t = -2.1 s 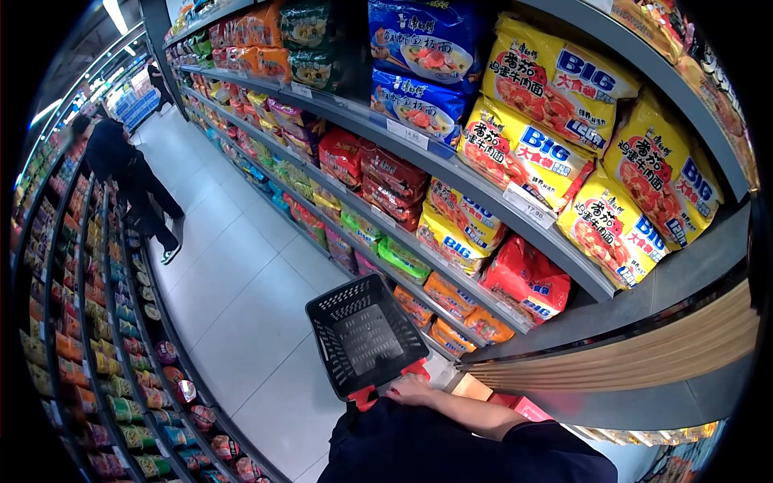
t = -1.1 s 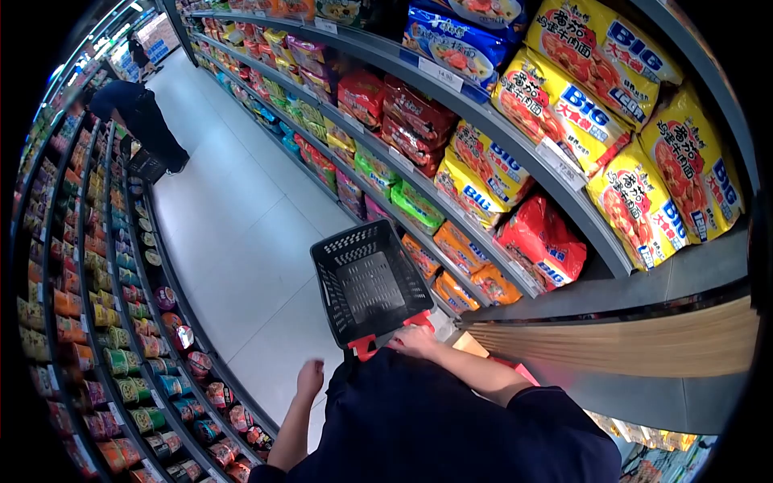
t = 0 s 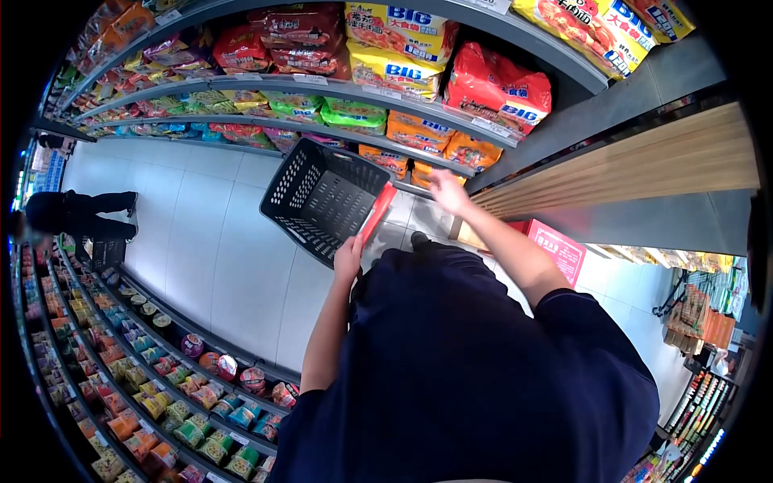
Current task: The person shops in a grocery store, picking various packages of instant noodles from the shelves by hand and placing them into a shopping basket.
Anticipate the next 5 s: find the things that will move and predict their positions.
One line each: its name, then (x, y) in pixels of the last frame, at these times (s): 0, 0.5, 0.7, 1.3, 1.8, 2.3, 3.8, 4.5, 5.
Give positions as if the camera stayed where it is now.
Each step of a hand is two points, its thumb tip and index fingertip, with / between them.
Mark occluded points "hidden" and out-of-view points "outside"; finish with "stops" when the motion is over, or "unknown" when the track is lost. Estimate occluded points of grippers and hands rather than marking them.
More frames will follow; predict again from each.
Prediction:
black shopping basket with red handle: (327, 202) (296, 194) (284, 189) (293, 169) (287, 182) (309, 200) (321, 205) (311, 205) (312, 190)
left hand: (359, 236)/(360, 246) (329, 216)/(332, 219) (318, 210)/(322, 214) (323, 219)/(324, 213) (327, 212)/(326, 207) (358, 244)/(356, 238) (281, 275)/(282, 282) (290, 247)/(286, 254) (300, 222)/(295, 226)
right hand: (431, 185)/(431, 175) (451, 77)/(457, 59) (432, 29)/(455, 22) (458, 73)/(464, 62) (462, 263)/(465, 259) (436, 364)/(438, 363) (451, 314)/(454, 307) (449, 308)/(452, 301) (447, 306)/(450, 301)

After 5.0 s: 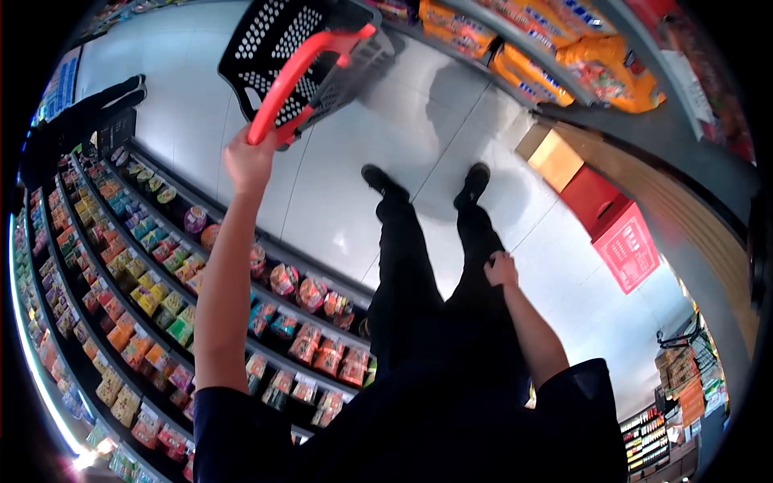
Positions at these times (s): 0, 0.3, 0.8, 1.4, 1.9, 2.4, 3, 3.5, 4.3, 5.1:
black shopping basket with red handle: (302, 63) (287, 40) (287, 44) (277, 74) (285, 117) (316, 107) (320, 83) (321, 87) (229, 124) (323, 85)
bright red BIG noodle multipack: hidden hidden hidden hidden hidden hidden hidden hidden (380, 98) (393, 86)
left hand: (271, 125)/(265, 128) (287, 116)/(280, 119) (350, 137)/(342, 140) (325, 216)/(316, 216) (295, 282)/(287, 275) (262, 272)/(258, 265) (244, 233)/(240, 227) (246, 235)/(243, 230) (241, 241)/(241, 223) (269, 220)/(264, 216)
right hand: (487, 264)/(493, 258) (467, 209)/(470, 195) (339, 128)/(354, 128) (316, 205)/(332, 207) (283, 283)/(301, 270) (311, 287)/(307, 266) (647, 116)/(655, 78) unknown

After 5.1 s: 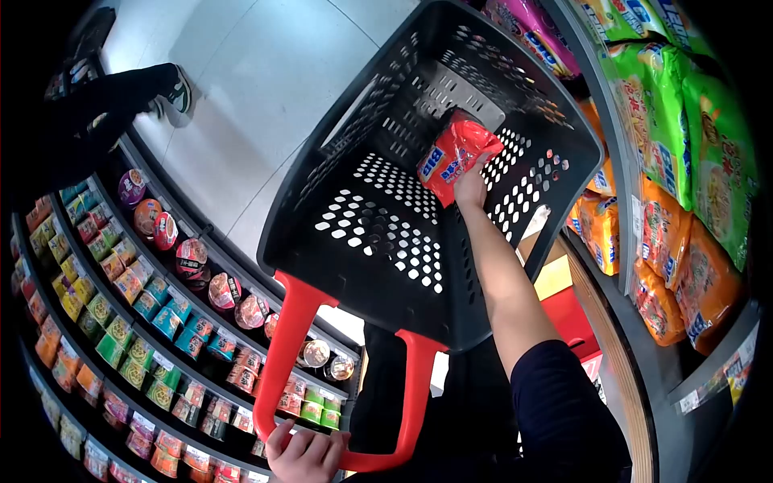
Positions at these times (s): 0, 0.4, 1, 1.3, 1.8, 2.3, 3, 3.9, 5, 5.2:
black shopping basket with red handle: (432, 187) (441, 178) (461, 181) (485, 203) (501, 275) (474, 281) (460, 358) (465, 386) (438, 375) (435, 389)
left hand: (342, 439)/(338, 438) (343, 441)/(338, 441) (336, 454)/(331, 453) (330, 463)/(328, 462) (332, 459)/(330, 449) (349, 419)/(344, 399) (372, 443)/(363, 422) (380, 458)/(373, 436) (378, 459)/(378, 441) (374, 462)/(376, 446)
right hand: (461, 174)/(489, 157) (452, 189)/(472, 181) (476, 229)/(473, 220) (628, 354)/(630, 341) unknown

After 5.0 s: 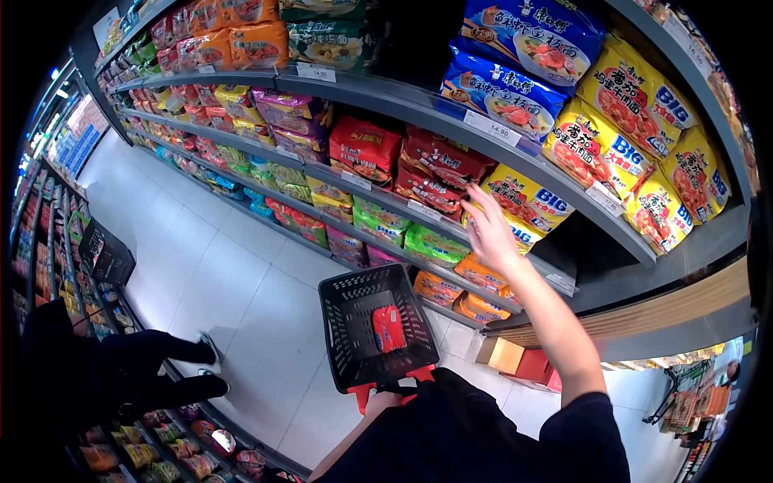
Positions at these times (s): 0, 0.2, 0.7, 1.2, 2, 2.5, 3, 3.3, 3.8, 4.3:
black shopping basket with red handle: (377, 328) (377, 330) (368, 336) (359, 340) (369, 324) (362, 317) (370, 320) stops
dark red noodle multipack: (444, 158) (444, 158) (422, 165) (410, 174) (359, 295) (365, 292) (376, 298) (374, 306) (378, 300) (374, 296)
left hand: (398, 401)/(398, 400) (398, 403)/(398, 404) (397, 401)/(395, 404) (400, 398)/(402, 396) (335, 344)/(328, 348) (328, 342)/(325, 346) (336, 339)/(332, 343) stops
right hand: (474, 223)/(471, 200) (438, 179)/(450, 146) (423, 189)/(423, 152) (434, 185)/(419, 150) (376, 299)/(366, 288) (374, 299)/(371, 294) (391, 314)/(386, 308) (389, 332)/(385, 329) (395, 335)/(393, 326) (400, 324)/(392, 315)

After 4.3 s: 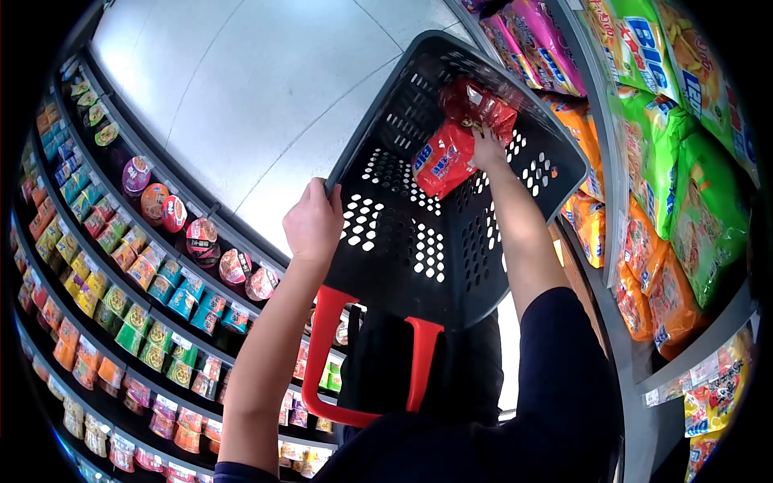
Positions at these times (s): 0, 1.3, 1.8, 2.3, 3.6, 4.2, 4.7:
black shopping basket with red handle: (449, 184) (413, 169) (427, 158) (463, 243) (426, 141) (474, 159) outside
left hand: (337, 185)/(323, 191) (312, 250)/(301, 234) (361, 341)/(377, 326) (412, 380)/(426, 354) (397, 400)/(418, 380) unknown
right hand: (476, 152)/(474, 126) (537, 387)/(534, 380) (567, 436)/(574, 423) (550, 480)/(558, 472) (517, 419)/(607, 418) (513, 455)/(593, 444) (512, 427)/(581, 419)

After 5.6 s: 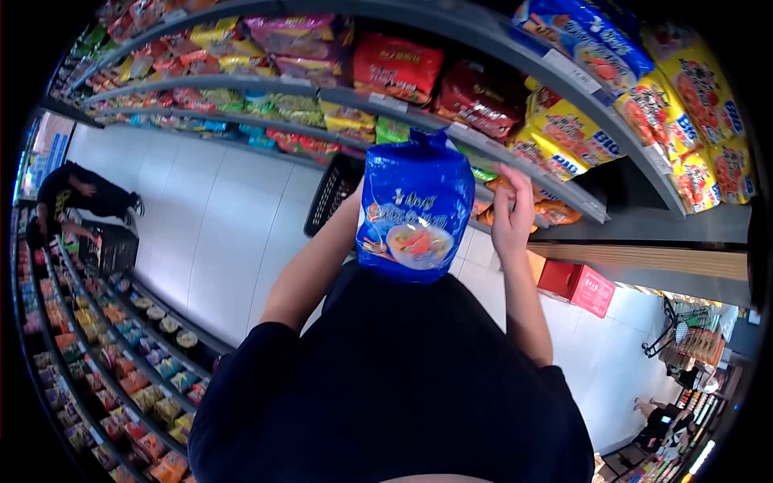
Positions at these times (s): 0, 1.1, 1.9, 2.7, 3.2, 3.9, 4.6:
black shopping basket with red handle: (336, 199) (336, 199) (336, 199) (336, 199) (336, 199) (336, 199) (277, 177)
blue noodle multipack: (413, 210) (326, 217) (337, 221) (336, 215) (327, 211) stops
left hand: (406, 156)/(430, 165) (343, 271)/(347, 271) (352, 290)/(342, 294) (352, 291)/(343, 296) (359, 285)/(350, 289) (358, 271)/(356, 267) (320, 192)/(313, 192)
right hand: (499, 187)/(500, 168) (341, 220)/(355, 220) (340, 223)/(343, 217) (341, 228)/(333, 222) (381, 205)/(378, 204) (411, 211)/(417, 211) (380, 211)/(373, 203)

